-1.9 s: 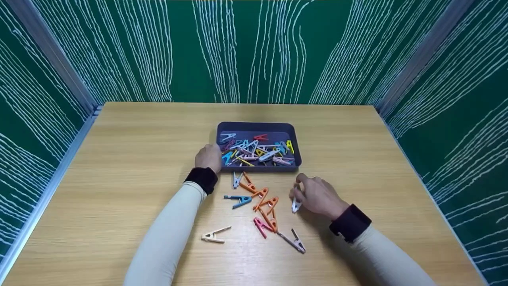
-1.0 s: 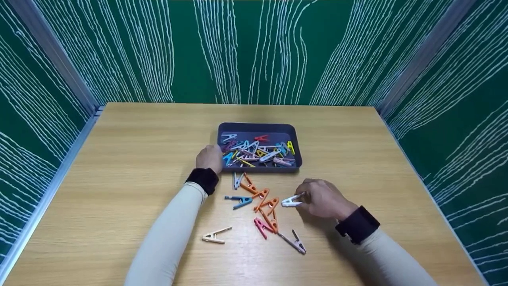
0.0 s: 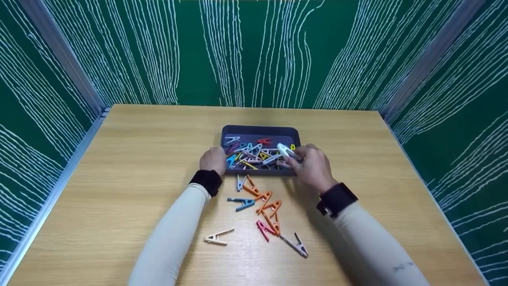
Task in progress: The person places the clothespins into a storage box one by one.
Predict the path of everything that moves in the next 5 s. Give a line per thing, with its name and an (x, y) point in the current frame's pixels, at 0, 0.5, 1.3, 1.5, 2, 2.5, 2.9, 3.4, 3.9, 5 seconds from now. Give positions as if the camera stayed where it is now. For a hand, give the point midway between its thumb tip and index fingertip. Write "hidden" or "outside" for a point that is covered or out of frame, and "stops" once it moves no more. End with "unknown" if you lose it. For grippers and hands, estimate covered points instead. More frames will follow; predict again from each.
white clothespin: (286, 152) (280, 147) (267, 146) (267, 146) (267, 146) (267, 146) (267, 146) (267, 146) (267, 146) hidden
pale lilac clothespin: (298, 247) (298, 247) (298, 247) (298, 247) (298, 247) (295, 245) (293, 234) (291, 209) (289, 159) (278, 145)
right hand: (299, 155) (295, 142) (298, 155) (297, 164) (297, 219) (303, 231) (307, 226) (306, 209) (304, 165) (299, 159)

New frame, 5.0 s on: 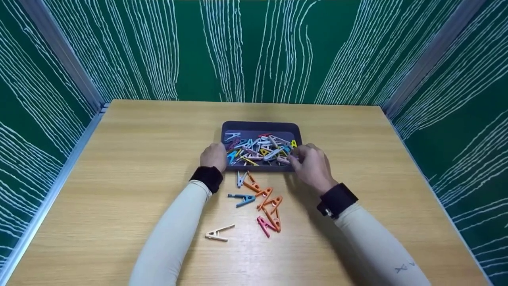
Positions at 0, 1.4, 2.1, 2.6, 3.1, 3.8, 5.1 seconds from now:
orange clothespin: (264, 195) (264, 195) (264, 195) (273, 202) (277, 181) (291, 135) (284, 133)
orange clothespin: (275, 203) (284, 190) stops
right hand: (300, 155) (299, 195) (295, 192) (287, 208) (289, 187) (303, 141) (298, 169)

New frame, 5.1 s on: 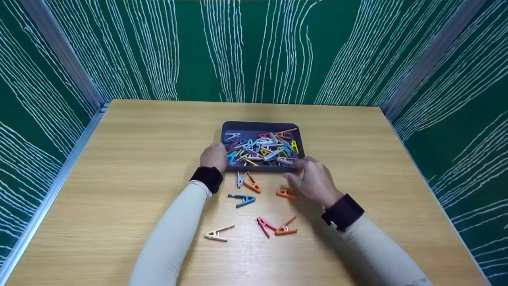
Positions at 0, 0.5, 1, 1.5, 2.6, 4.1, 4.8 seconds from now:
orange clothespin: (286, 194) (286, 193) (286, 193) (283, 186) (263, 151) stops
left hand: (232, 151) (232, 151) (232, 151) (233, 151) (233, 151) (232, 151) (248, 204)
right hand: (298, 169) (298, 191) (300, 193) (296, 186) (285, 140) (314, 159) (314, 159)

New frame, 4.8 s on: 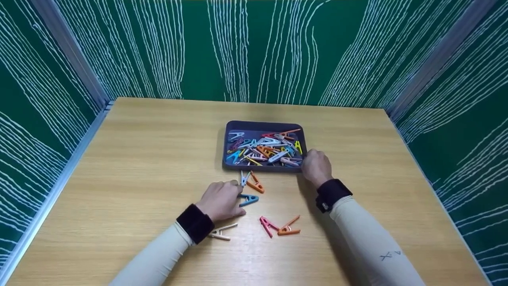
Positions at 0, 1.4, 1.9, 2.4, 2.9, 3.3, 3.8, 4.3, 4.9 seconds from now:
teal blue clothespin: (248, 199) (253, 142) (250, 134) (244, 130) stops
cream clothespin: (220, 234) (220, 234) (220, 234) (220, 234) (220, 234) (220, 234) (232, 223) (236, 222) (247, 184)
left hand: (252, 203) (258, 141) (258, 137) (260, 159) (252, 213) (240, 214) (248, 202) (242, 214) (252, 189)

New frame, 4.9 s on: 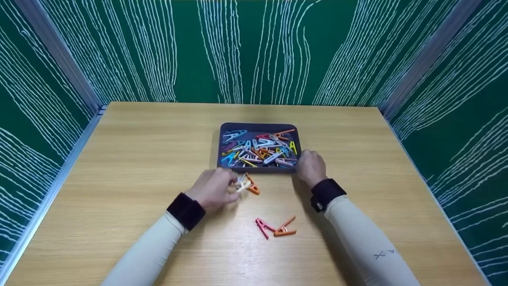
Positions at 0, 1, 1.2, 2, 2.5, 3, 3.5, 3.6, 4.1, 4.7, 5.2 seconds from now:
cream clothespin: (242, 186) (245, 137) stops
light blue clothespin: (240, 178) (240, 178) (240, 178) (240, 178) (238, 186) (236, 188) (235, 191) (237, 189) (241, 158) (246, 135) (241, 142)
left hand: (247, 191) (253, 138) (254, 135) (253, 169) (246, 178) (240, 187) (239, 191) (243, 189) (253, 157) (254, 137) (255, 141)

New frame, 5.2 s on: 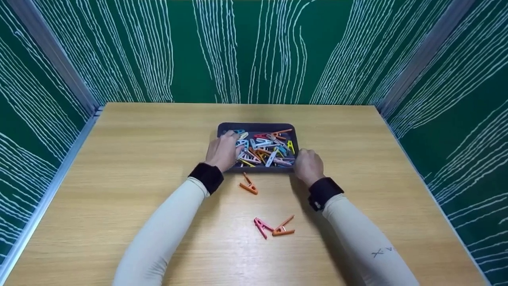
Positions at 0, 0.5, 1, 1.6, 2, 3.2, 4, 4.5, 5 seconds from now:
orange clothespin: (250, 186) (250, 186) (252, 188) (254, 187) (255, 189) (247, 134) (251, 138) stops
left hand: (252, 140) (258, 160) (261, 183) (256, 187) (258, 189) (255, 137) (229, 152) stops

